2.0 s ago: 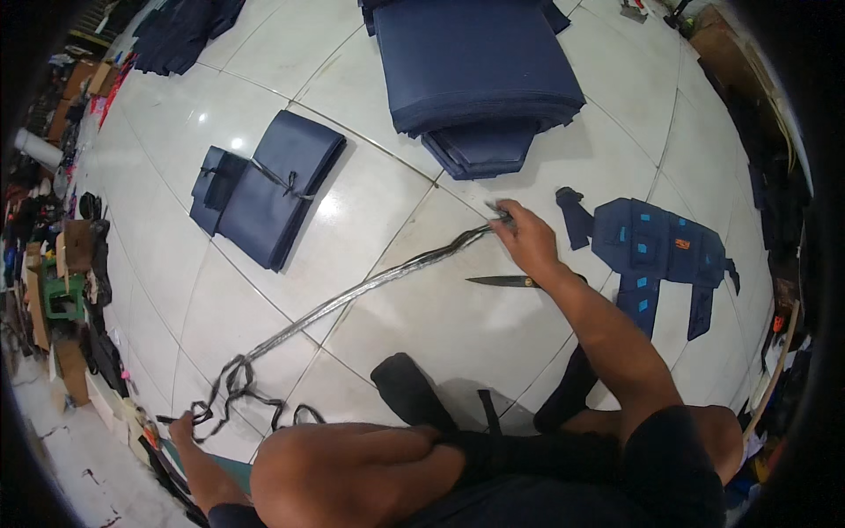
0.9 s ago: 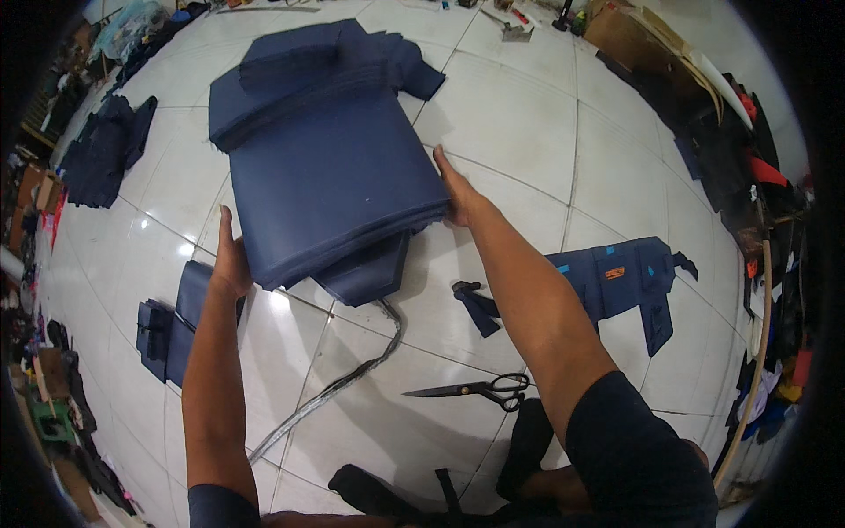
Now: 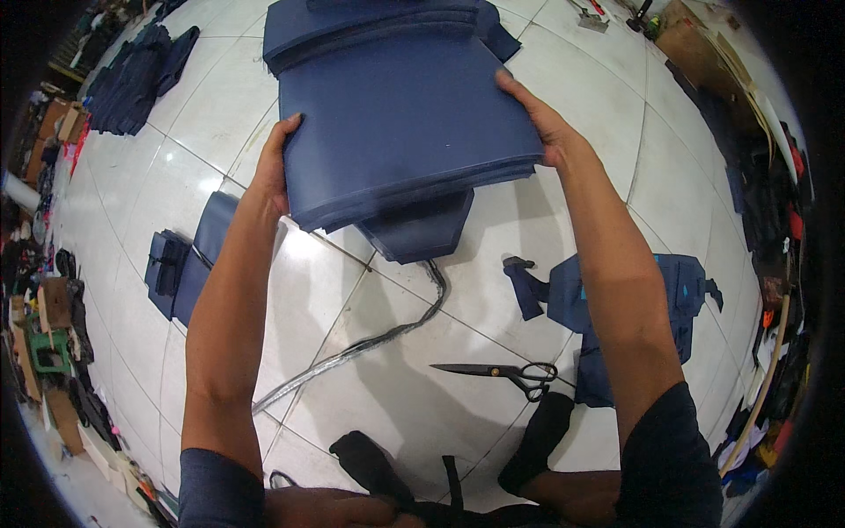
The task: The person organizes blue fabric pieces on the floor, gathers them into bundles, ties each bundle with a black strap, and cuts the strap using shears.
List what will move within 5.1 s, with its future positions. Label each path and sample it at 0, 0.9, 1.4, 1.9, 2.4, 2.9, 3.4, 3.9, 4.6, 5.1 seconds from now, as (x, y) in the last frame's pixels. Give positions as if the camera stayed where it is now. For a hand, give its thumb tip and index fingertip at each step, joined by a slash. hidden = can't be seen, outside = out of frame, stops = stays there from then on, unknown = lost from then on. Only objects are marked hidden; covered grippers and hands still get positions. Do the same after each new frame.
large stack of square blue fabric panels: (409, 132) (310, 384) (336, 379) (327, 381) (327, 381) (326, 379) (334, 368) (339, 367) (333, 359) (328, 362)
long black strap: (346, 354) (346, 354) (346, 354) (204, 462) (209, 480) (206, 489) (202, 481) (222, 489) (255, 494) (248, 496)
left hand: (299, 115)/(325, 134) (224, 317)/(228, 286) (281, 330)/(286, 310) (262, 409)/(239, 384) (266, 435)/(270, 442) (266, 384)/(274, 392) (318, 373)/(318, 376) (357, 429)/(356, 424) (323, 428)/(332, 432) (334, 432)/(335, 446)
right hand: (503, 72)/(484, 105) (349, 477)/(367, 437) (364, 483)/(374, 465) (434, 314)/(430, 302) (410, 342)/(424, 330) (382, 383)/(398, 373) (357, 434)/(370, 426) (344, 429)/(336, 420) (342, 442)/(339, 421) (347, 410)/(347, 403)

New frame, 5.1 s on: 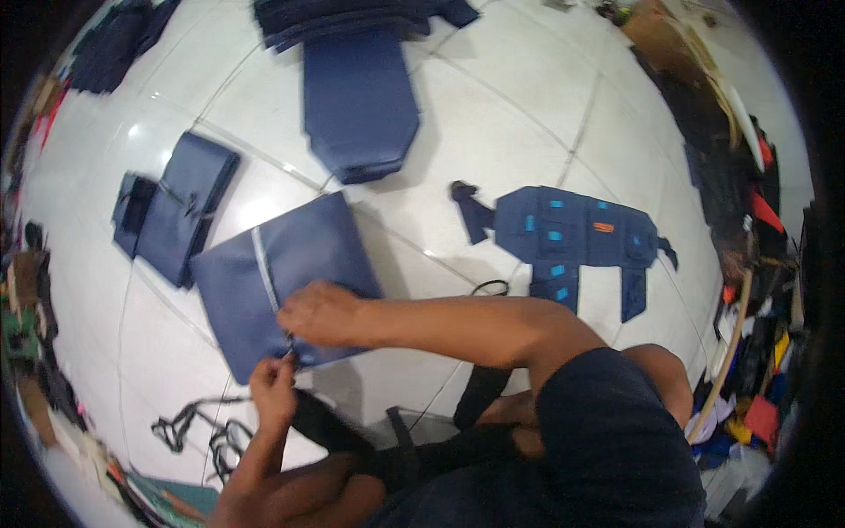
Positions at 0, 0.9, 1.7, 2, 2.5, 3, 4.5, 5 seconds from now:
long black strap: (198, 425) (174, 434) (178, 432) (179, 426) (186, 423) (176, 427) (162, 437) (192, 415)
black tailor's shears: (486, 289) (486, 289) (486, 289) (486, 289) (486, 289) hidden (358, 318) (459, 269)
left hand: (287, 358)/(288, 374) (291, 354)/(302, 350) (298, 350)/(297, 349) (291, 348)/(289, 342) (287, 346)/(293, 351) (285, 353)/(282, 354) (238, 358)/(236, 358) (181, 347)/(174, 349)
right hand: (301, 329)/(300, 322) (298, 355)/(296, 346) (309, 349)/(298, 341) (306, 346)/(305, 332) (304, 352)/(302, 342) (344, 332)/(335, 320) (408, 340)/(407, 313) (474, 312)/(492, 292)

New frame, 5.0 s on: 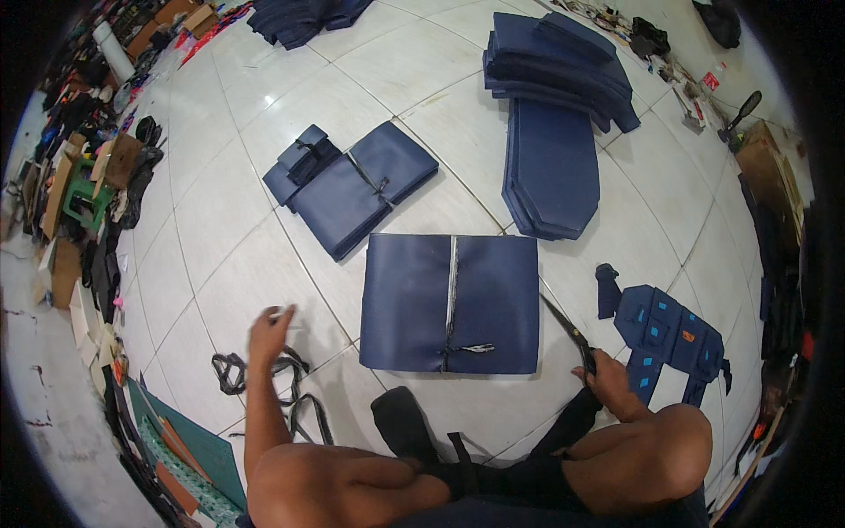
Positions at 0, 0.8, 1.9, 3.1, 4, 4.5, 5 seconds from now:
large stack of square blue fabric panels: (450, 304) (451, 303) (426, 262) (354, 186) stops
small stack of narrow blue fabric strips: (576, 37) (576, 37) (576, 37) (571, 41) (558, 35) (574, 54) (492, 238)
left hand: (293, 310)/(276, 309) (383, 314)/(380, 317) (345, 292)/(363, 285) (308, 336)/(299, 324) (322, 364)/(313, 353) (458, 360)/(457, 344) (413, 279)/(411, 252)
right hand: (575, 374)/(593, 361) (553, 336)/(558, 336) (507, 241)/(511, 235) (593, 27)/(607, 49) (572, 28)/(583, 41) (614, 66)/(607, 59) (517, 241)/(533, 210)

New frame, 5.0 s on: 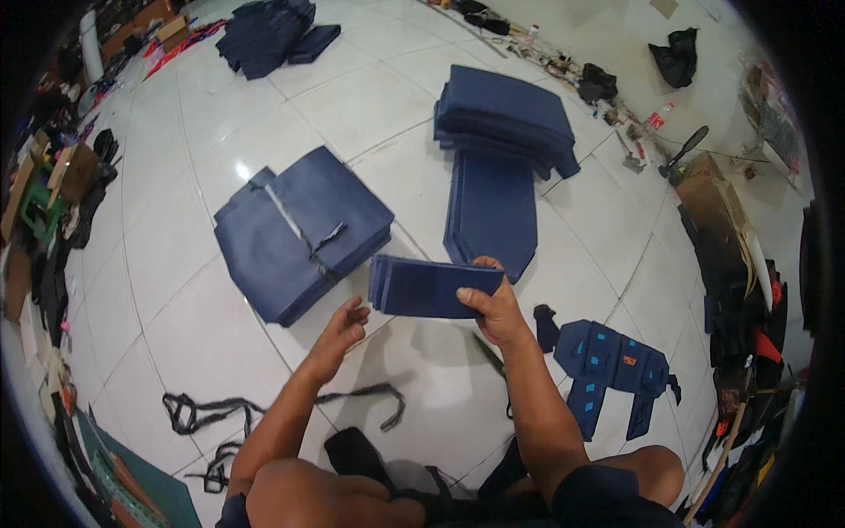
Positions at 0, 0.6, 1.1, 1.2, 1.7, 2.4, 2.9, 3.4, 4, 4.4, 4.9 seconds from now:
small stack of narrow blue fabric strips: (434, 288) (395, 345) (393, 349) (393, 350) (384, 332) (353, 358) (385, 378) (374, 367) (374, 386) (379, 378) (382, 381)
long black strap: (218, 414) (218, 414) (218, 414) (218, 414) (218, 414) (218, 414) (217, 412) (216, 411) (211, 405) (224, 383) (243, 381)
left hand: (361, 327)/(357, 300) (377, 362)/(363, 330) (375, 365)/(365, 330) (375, 367)/(366, 332) (358, 348)/(336, 311) (342, 376)/(342, 353) (370, 397)/(381, 367) (368, 386)/(368, 361) (369, 392)/(371, 372) (372, 352)/(369, 343) (385, 378)/(379, 372)
right hand: (459, 292)/(473, 261) (409, 365)/(423, 326) (410, 369)/(427, 321) (412, 369)/(428, 319) (382, 359)/(392, 329) (388, 374)/(410, 355) (401, 387)/(396, 379) (422, 388)/(427, 387) (389, 384)/(390, 377) (387, 370)/(387, 362) (386, 360)/(385, 357)

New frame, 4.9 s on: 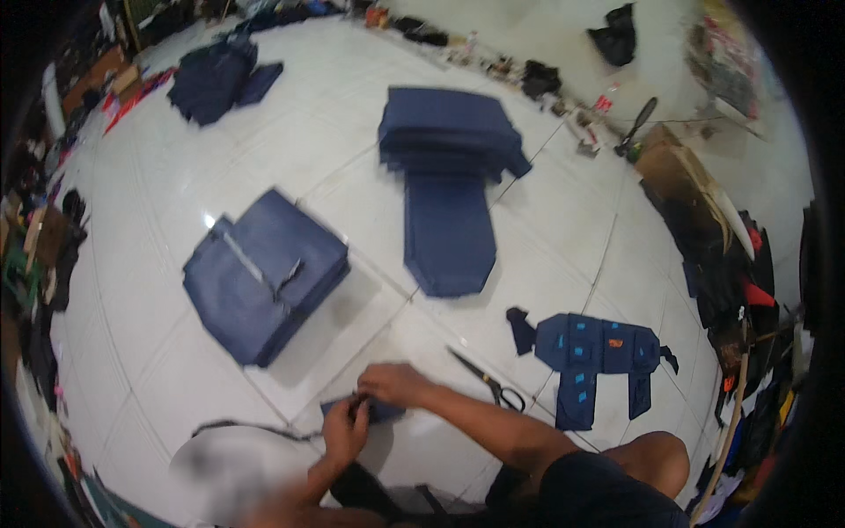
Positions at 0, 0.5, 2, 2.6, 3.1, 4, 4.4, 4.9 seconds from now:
long black strap: (231, 426) (221, 451) (221, 461) (222, 462) (216, 466) (221, 461) stops
left hand: (366, 407)/(359, 401) (365, 403)/(363, 394) (354, 406)/(347, 411) (366, 411)/(364, 406) (368, 414)/(363, 412) (356, 411)/(352, 410) (341, 415)/(336, 412) (344, 403)/(341, 400)
right hand: (365, 389)/(363, 385) (367, 388)/(366, 382) (384, 419)/(390, 416) (370, 403)/(363, 398) (373, 412)/(371, 406) (394, 404)/(392, 395) (504, 403)/(511, 386) (509, 415)/(518, 393)

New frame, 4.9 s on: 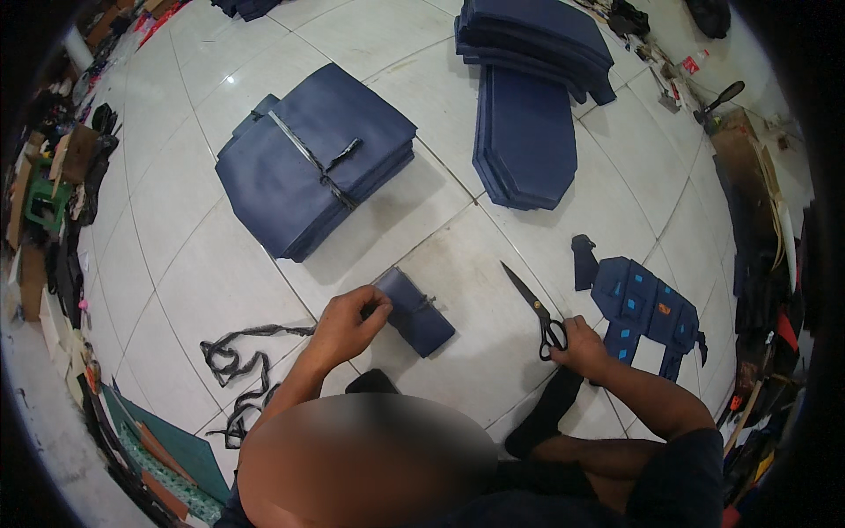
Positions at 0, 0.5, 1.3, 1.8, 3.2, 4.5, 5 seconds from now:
small stack of narrow blue fabric strips: (413, 312) (413, 312) (413, 312) (412, 308) (296, 178) stops
long black strap: (240, 363) (243, 363) (240, 361) (266, 365) stops
black tailor's shears: (539, 309) (526, 299) (501, 282) stops
thick stack of long blue fabric panels: (535, 32) (535, 32) (535, 32) (535, 32) (535, 32) (526, 20) outside
left hand: (386, 308)/(383, 304) (381, 307)/(376, 301) (345, 362)/(335, 348) (414, 313)/(390, 306) (339, 123)/(328, 93) (273, 421)/(261, 413) (234, 463)/(217, 454)
right hand: (551, 352)/(566, 330) (534, 347)/(548, 329) (514, 320)/(530, 303) (451, 307)/(463, 295) (623, 178)/(622, 178) (588, 18)/(577, 29) outside

